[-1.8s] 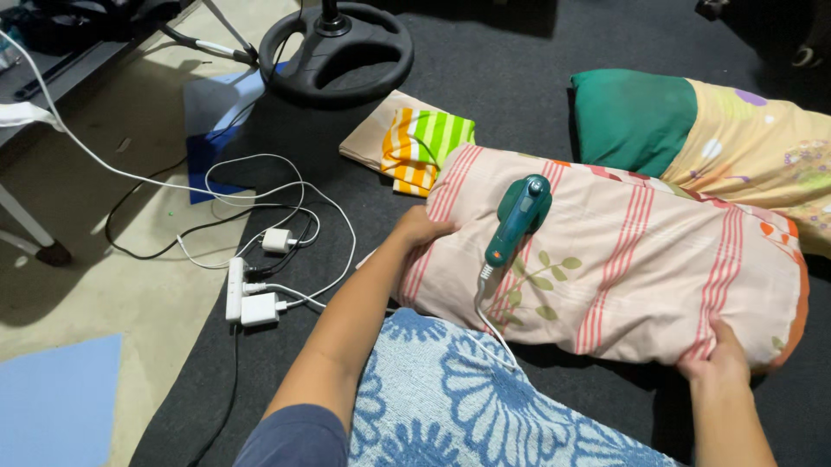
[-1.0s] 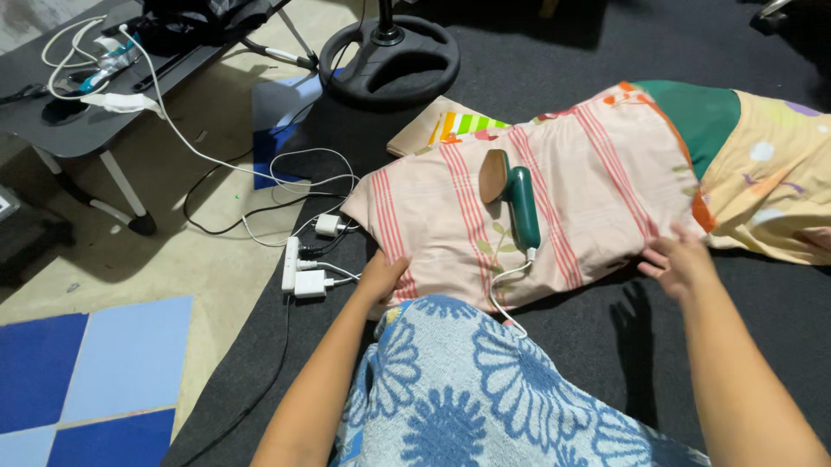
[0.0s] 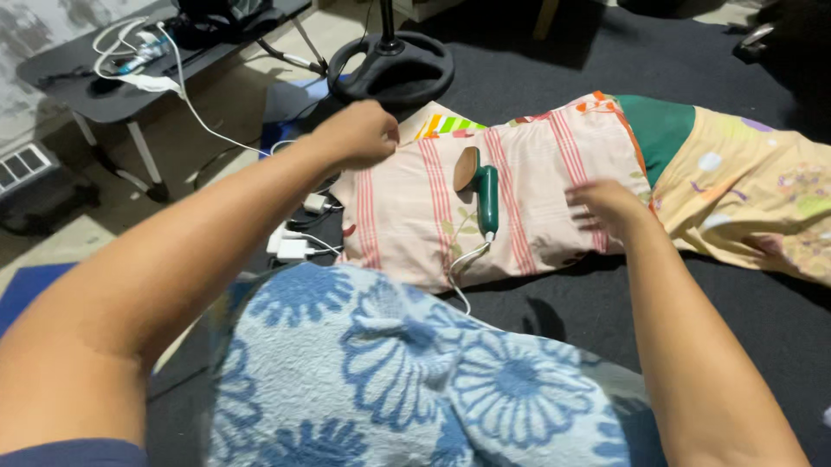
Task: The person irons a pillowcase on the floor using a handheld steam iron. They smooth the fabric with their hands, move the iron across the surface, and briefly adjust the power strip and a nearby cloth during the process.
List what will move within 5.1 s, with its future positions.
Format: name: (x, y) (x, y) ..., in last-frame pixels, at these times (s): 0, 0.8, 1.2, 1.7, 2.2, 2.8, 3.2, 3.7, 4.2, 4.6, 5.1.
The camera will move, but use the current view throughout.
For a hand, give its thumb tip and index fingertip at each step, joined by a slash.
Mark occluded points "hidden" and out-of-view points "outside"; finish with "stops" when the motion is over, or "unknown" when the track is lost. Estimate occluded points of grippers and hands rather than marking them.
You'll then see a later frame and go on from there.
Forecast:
green handheld steam iron: (483, 191) (483, 191) (483, 191) (485, 194) (489, 188) (388, 110) (412, 159) (391, 170) (412, 138) (467, 189) (409, 233)
left hand: (388, 141)/(391, 140) (416, 68)/(413, 73) (392, 216)/(394, 206) (376, 249)/(354, 241) (367, 247)/(374, 231) (406, 262)/(409, 245) (367, 262)/(360, 233) (332, 247)/(321, 219) (388, 241)/(394, 274) (344, 258)/(341, 259) (375, 261)/(372, 260)
right hand: (567, 198)/(560, 190) (570, 128)/(564, 127) (512, 221)/(514, 214) (484, 218)/(496, 215) (508, 204)/(487, 193) (421, 128)/(388, 110) (438, 177)/(414, 162) (409, 187)/(392, 178) (424, 153)/(414, 139) (452, 229)/(500, 176) (414, 265)/(423, 222)

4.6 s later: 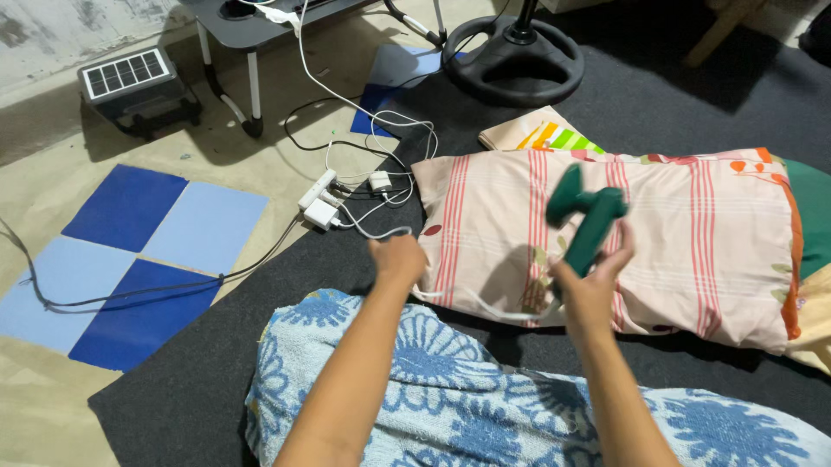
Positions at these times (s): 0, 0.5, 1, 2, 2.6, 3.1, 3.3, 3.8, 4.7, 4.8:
green handheld steam iron: (587, 223) (497, 249) (485, 250) (483, 264) (482, 273) (481, 253) (536, 229) (547, 235) stops
green and orange striped cloth: (558, 139) (558, 139) (558, 139) (558, 139) (558, 139) (558, 139) (558, 139) (558, 139) (558, 139) (571, 113)
left hand: (414, 252)/(410, 252) (441, 262)/(436, 259) (399, 255)/(403, 261) (417, 251)/(416, 254) (403, 251)/(408, 249) (409, 249)/(414, 246) (411, 248)/(413, 245) (477, 244)/(479, 217) (458, 241)/(458, 217) (458, 241)/(458, 217)
right hand: (553, 260)/(624, 217) (492, 282)/(514, 241) (485, 280)/(501, 240) (489, 300)/(498, 256) (489, 314)/(495, 274) (489, 291)/(495, 247) (524, 256)/(550, 221) (548, 269)/(578, 243) (576, 159)/(607, 139) (578, 154)/(589, 149)

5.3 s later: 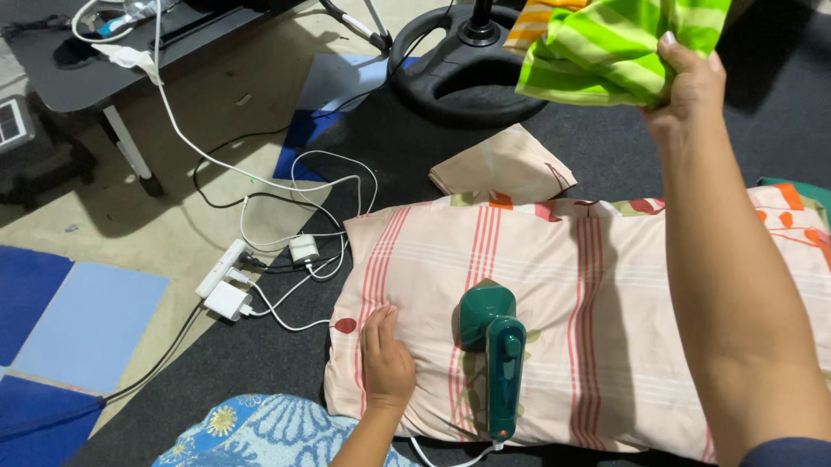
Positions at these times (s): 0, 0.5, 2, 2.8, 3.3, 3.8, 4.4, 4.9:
pink striped pillow in pillowcase: (582, 324) (582, 324) (586, 307) (576, 308) (579, 310) stops
green handheld steam iron: (497, 353) (497, 353) (383, 404) (477, 380) (398, 371) (406, 356) (456, 347) (439, 325)
green and orange striped cloth: (617, 45) (537, 172) stops
left hand: (394, 340)/(395, 310) (386, 340)/(383, 312) (345, 354)/(345, 356) (336, 354)/(339, 356) (338, 358)/(339, 361) (336, 360)/(339, 363) (338, 362)/(340, 363) (333, 367)/(338, 361)
right hand: (668, 40)/(680, 26) (578, 287)/(575, 282) (381, 439)/(408, 390) (459, 415)/(493, 379) (392, 407)/(421, 361) (394, 390)/(424, 349) (438, 375)/(469, 350) (424, 349)/(457, 319)

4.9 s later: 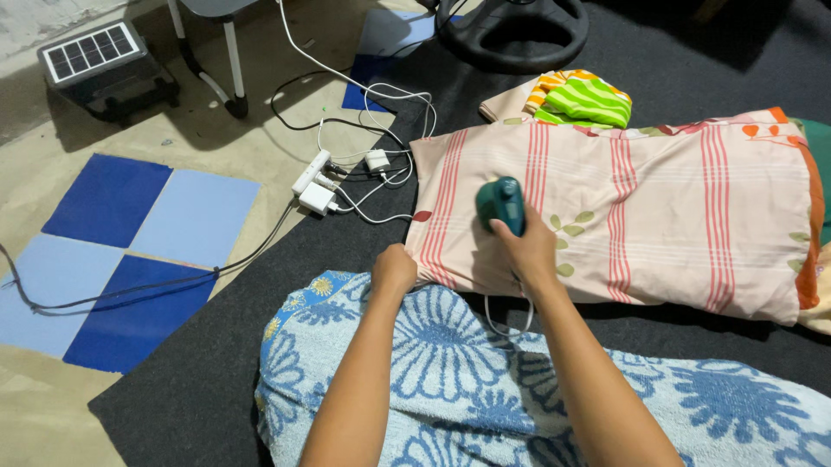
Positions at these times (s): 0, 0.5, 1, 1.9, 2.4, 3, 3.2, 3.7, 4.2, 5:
pink striped pillow in pillowcase: (613, 214) (614, 212) (609, 209) (612, 207) (606, 208) (610, 209) (608, 212) (608, 214) (599, 200) (583, 213)
green handheld steam iron: (504, 209) (471, 241) (484, 248) (473, 265) (544, 254) (509, 242) (513, 225) (513, 200) (552, 216) (497, 170)
left hand: (406, 255)/(405, 255) (404, 253)/(405, 246) (409, 248)/(405, 255) (402, 247)/(398, 254) (401, 245)/(398, 251) (401, 249)/(399, 252) (401, 254)/(401, 254) (400, 260)/(400, 262) (531, 247)/(521, 235) (522, 200)/(504, 187)
right hand: (494, 222)/(518, 204) (464, 263)/(488, 233) (477, 265)/(499, 240) (474, 292)/(490, 257) (534, 268)/(564, 250) (501, 260)/(525, 236) (504, 238)/(524, 226) (502, 213)/(526, 198) (567, 221)/(567, 209) (808, 220)/(809, 233)

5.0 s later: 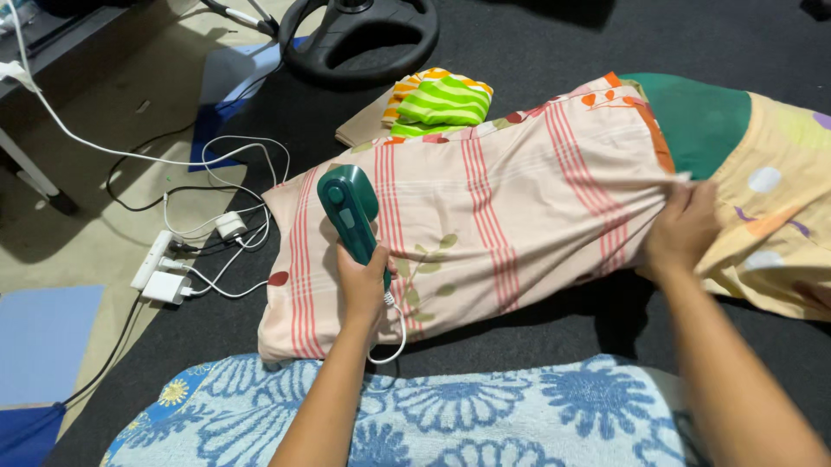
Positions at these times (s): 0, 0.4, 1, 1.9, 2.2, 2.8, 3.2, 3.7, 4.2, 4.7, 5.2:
pink striped pillow in pillowcase: (474, 223) (491, 225) (519, 227) (507, 242) (507, 242) (521, 244) (513, 251) (514, 245) stops
green handheld steam iron: (352, 215) (355, 214) (353, 216) (461, 271) (443, 285) (410, 287) (392, 303) (429, 291) (435, 272) (383, 297) (443, 315)
left hand: (386, 242)/(367, 229) (384, 246)/(369, 236) (382, 249)/(368, 240) (453, 334)/(439, 283) (353, 303)/(316, 283) (312, 314)/(319, 304) (311, 303)/(319, 306) (315, 303)/(329, 305) stops

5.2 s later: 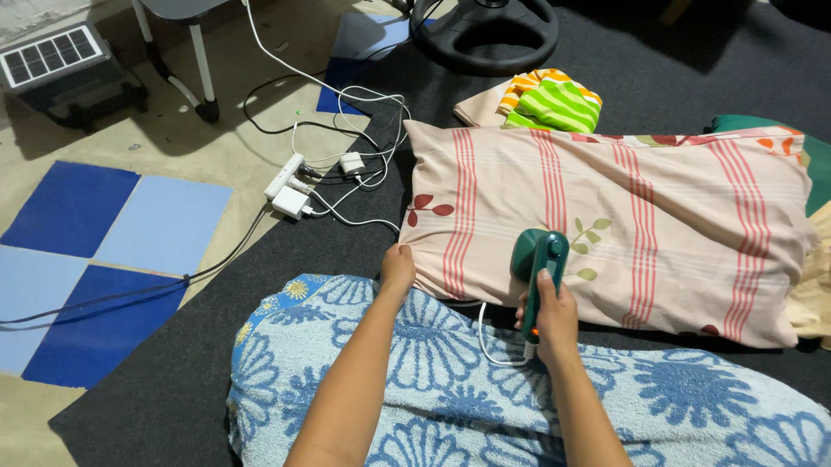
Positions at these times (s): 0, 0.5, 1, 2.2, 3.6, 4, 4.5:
pink striped pillow in pillowcase: (604, 231) (605, 229) (606, 229) (601, 230) (586, 226) (588, 228) (594, 231)
green handheld steam iron: (541, 272) (531, 271) (509, 254) (504, 208) (470, 224) (452, 213) (563, 221)
left hand: (403, 246)/(410, 250) (402, 247)/(408, 249) (400, 245)/(409, 249) (458, 262)/(445, 222) (403, 238)/(403, 238) (403, 240)/(404, 242) (409, 237)/(401, 234)
right hand: (538, 271)/(527, 286) (534, 270)/(525, 283) (515, 253)/(504, 266) (498, 204)/(492, 223) (472, 213)/(479, 234) (457, 205)/(461, 227) (563, 210)/(549, 227)

